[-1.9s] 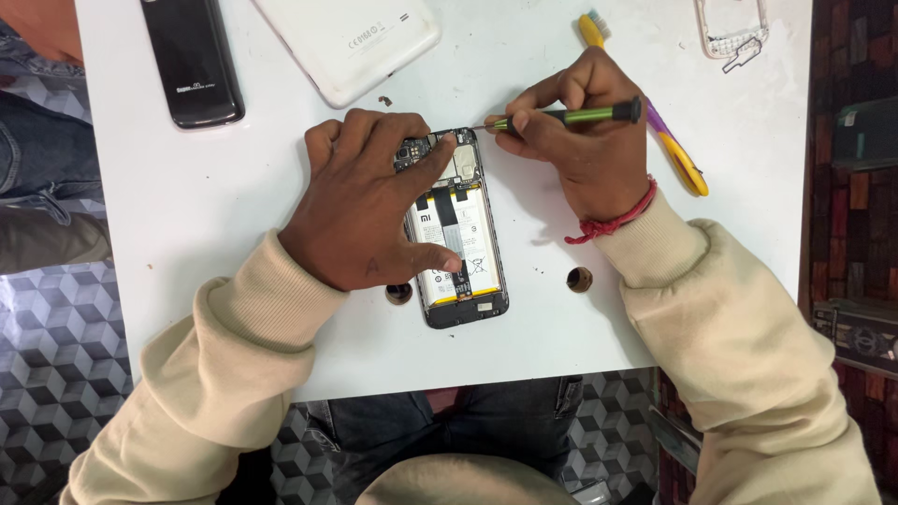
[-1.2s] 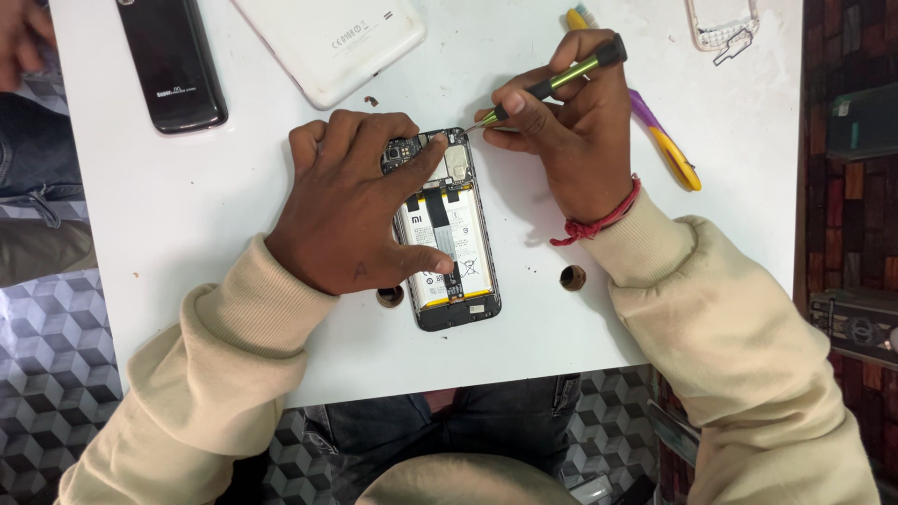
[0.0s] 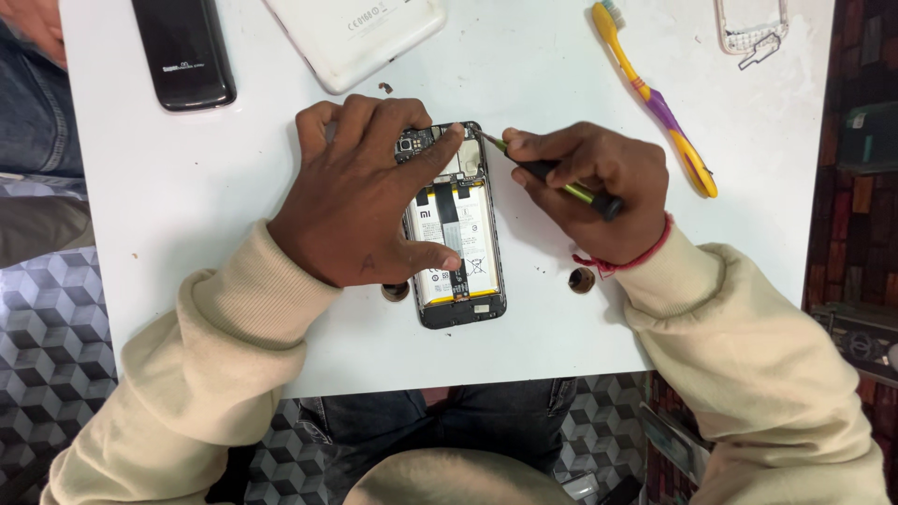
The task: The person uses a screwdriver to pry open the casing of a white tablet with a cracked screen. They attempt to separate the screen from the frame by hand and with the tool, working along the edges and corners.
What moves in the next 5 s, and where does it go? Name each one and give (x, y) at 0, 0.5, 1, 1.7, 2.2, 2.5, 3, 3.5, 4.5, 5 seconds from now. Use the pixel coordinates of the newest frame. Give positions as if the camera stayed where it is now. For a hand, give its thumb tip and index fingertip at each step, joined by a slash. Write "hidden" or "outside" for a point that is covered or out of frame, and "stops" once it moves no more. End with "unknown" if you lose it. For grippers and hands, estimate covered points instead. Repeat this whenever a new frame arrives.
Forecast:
green and black screwdriver: (550, 173) (573, 133) (577, 100) (578, 97) (572, 104) (571, 100) (573, 96) (588, 102) (535, 77) (535, 77)
right hand: (524, 177)/(556, 183) (541, 131)/(592, 123) (548, 102)/(593, 82) (552, 93)/(591, 79) (545, 100)/(589, 85) (546, 94)/(588, 87) (545, 89)/(586, 86) (553, 108)/(580, 99) (508, 159)/(484, 128) (500, 154)/(501, 92)

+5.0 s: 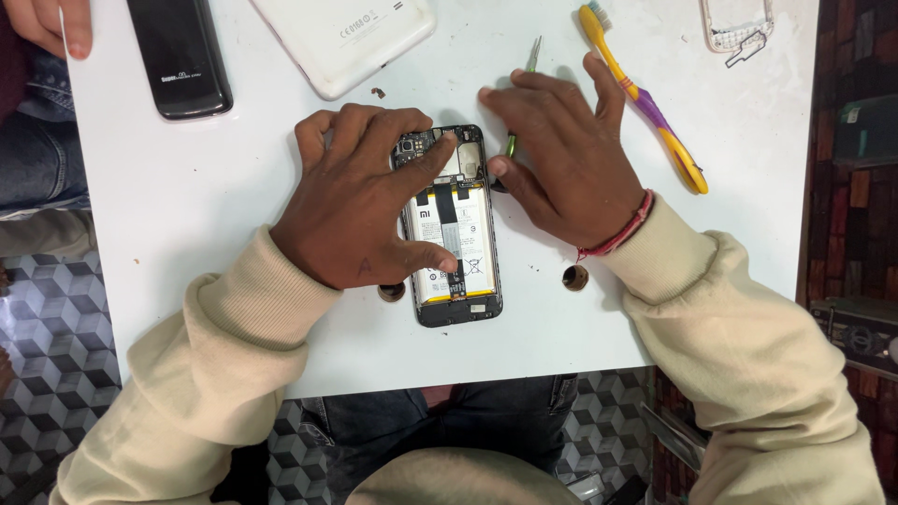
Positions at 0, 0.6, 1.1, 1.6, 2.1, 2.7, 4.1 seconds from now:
green and black screwdriver: (516, 123) (528, 79) (479, 84) stops
left hand: (463, 281)/(439, 146) (452, 280)/(436, 160) (462, 240)/(442, 151) (449, 209)/(443, 148) (416, 183)/(437, 142) (400, 168)/(429, 126) (451, 218)/(440, 142)
right hand: (489, 157)/(487, 97) (542, 159)/(513, 117) (532, 172)/(497, 134) (535, 164)/(490, 129) (475, 187)/(459, 172) (482, 178)/(457, 170) (509, 190)/(489, 165)

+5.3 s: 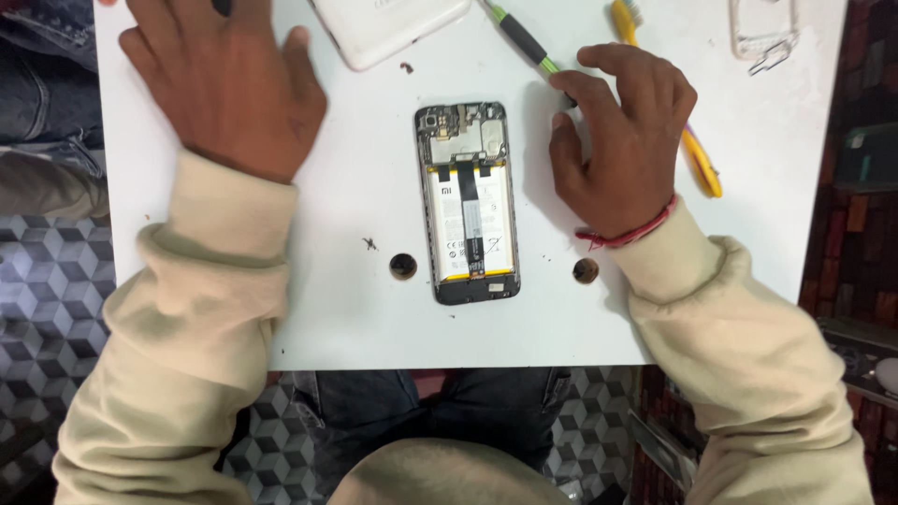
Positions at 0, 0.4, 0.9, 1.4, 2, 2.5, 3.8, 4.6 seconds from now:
opened smartphone with exposed battery: (469, 203) (469, 203) (469, 203) (395, 199) (322, 188) stops
white tablet with cracked screen: (389, 20) (389, 20) (389, 20) (389, 20) outside outside (468, 343) (584, 327)
left hand: (281, 65)/outside (265, 60)/outside (282, 77)/(270, 0) outside (226, 2)/outside (324, 41)/outside (451, 132)/(487, 178) (570, 155)/(591, 196)
right hand: (577, 129)/(565, 91) (546, 134)/(540, 99) (530, 232)/(492, 207) (453, 244)/(410, 215) (344, 47)/outside (415, 27)/outside (514, 206)/(529, 171) (645, 190)/(623, 199)

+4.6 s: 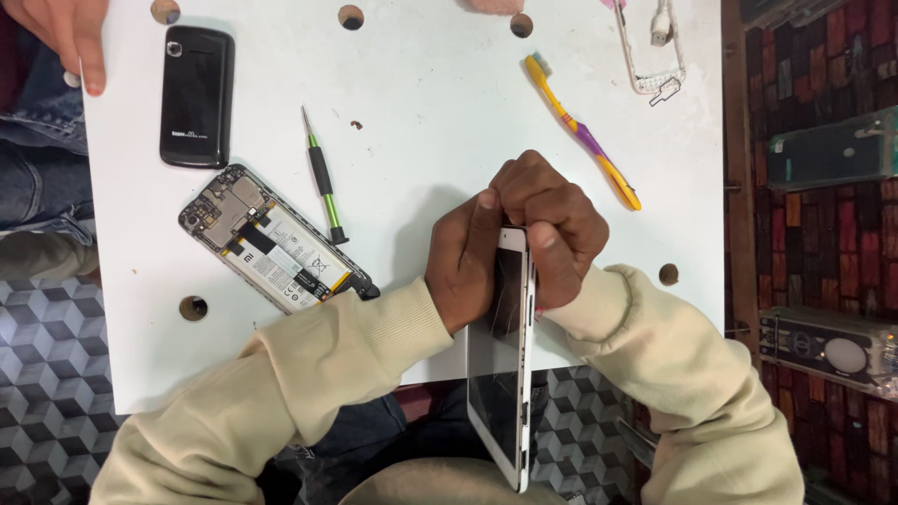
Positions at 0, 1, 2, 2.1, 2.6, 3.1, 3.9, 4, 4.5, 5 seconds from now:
white tablet with cracked screen: (502, 353) (494, 346) (492, 344) (490, 348) (493, 350) (490, 350) (481, 358) (479, 357) (466, 361) (526, 253)
left hand: (486, 197)/(515, 227) (479, 192)/(499, 223) (473, 188)/(499, 219) (474, 188)/(500, 219) (484, 186)/(496, 227) (485, 181)/(491, 233) (485, 185)/(487, 239) (484, 182)/(483, 240) (499, 189)/(488, 242) (485, 212)/(538, 188)
right hand: (539, 228)/(531, 234) (562, 243)/(520, 243) (547, 254)/(520, 250) (541, 260)/(518, 256) (582, 349)/(527, 286) (580, 383)/(529, 306) (516, 452)/(505, 355) (511, 453)/(510, 362) (456, 380)/(449, 394) (522, 310)/(545, 274)

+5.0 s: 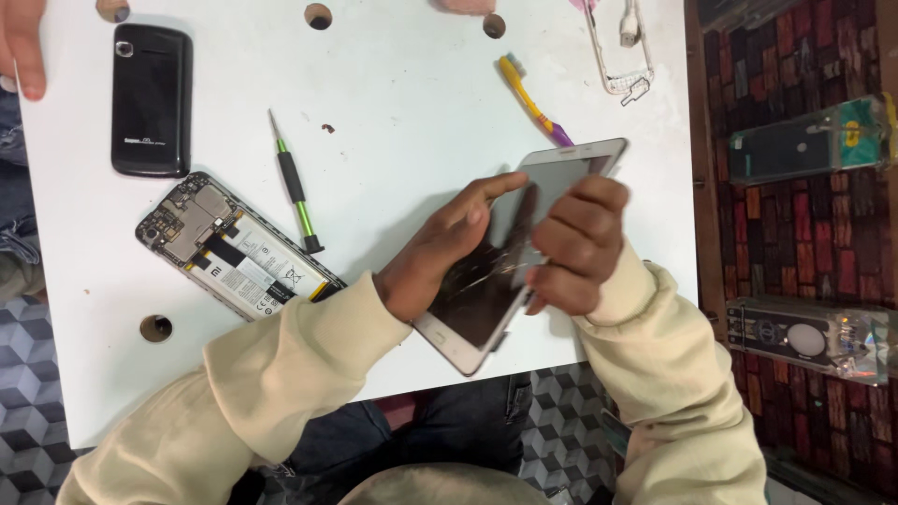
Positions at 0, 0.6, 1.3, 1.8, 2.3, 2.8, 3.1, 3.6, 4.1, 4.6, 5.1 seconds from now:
left hand: (477, 213)/(525, 187) (498, 214)/(496, 170) (503, 221)/(499, 168) (505, 222)/(500, 176) (501, 215)/(509, 173) (498, 213)/(499, 165) (497, 214)/(503, 170) (495, 208)/(500, 168) (497, 209)/(499, 168) (497, 212)/(498, 170) (497, 212)/(496, 177)
right hand: (515, 310)/(538, 273) (505, 294)/(526, 306) (501, 273)/(533, 293) (506, 343)/(535, 289) (486, 276)/(542, 289) (485, 265)/(531, 281) (480, 275)/(525, 289) (486, 273)/(536, 285) (494, 277)/(537, 288) (508, 247)/(543, 274) (497, 279)/(549, 274)

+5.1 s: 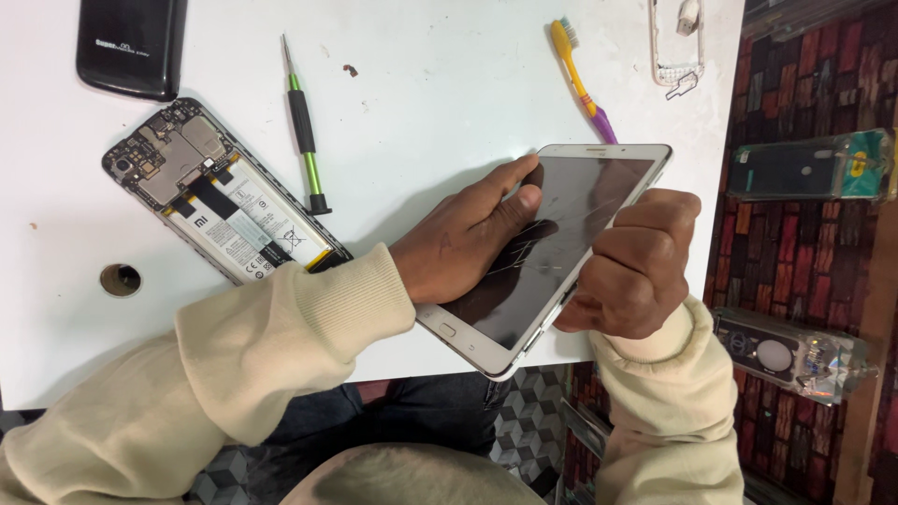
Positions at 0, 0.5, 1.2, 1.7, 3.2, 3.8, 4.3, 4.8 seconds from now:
white tablet with cracked screen: (544, 252) (539, 236) (541, 235) (537, 230) (546, 222) (580, 266) (699, 163) (619, 199)
left hand: (536, 195)/(526, 156) (524, 176)/(531, 144) (524, 179)/(530, 149) (522, 172)/(521, 139) (520, 168)/(513, 123) (538, 189)/(551, 139) (520, 182)/(509, 144) (553, 352)/(590, 263)
right hand: (527, 267)/(590, 269) (535, 276)/(555, 302) (538, 275)/(557, 298) (453, 361)/(526, 356) (489, 353)/(554, 347) (515, 386)/(586, 353) (826, 180)/(792, 149) (683, 142)/(645, 100)

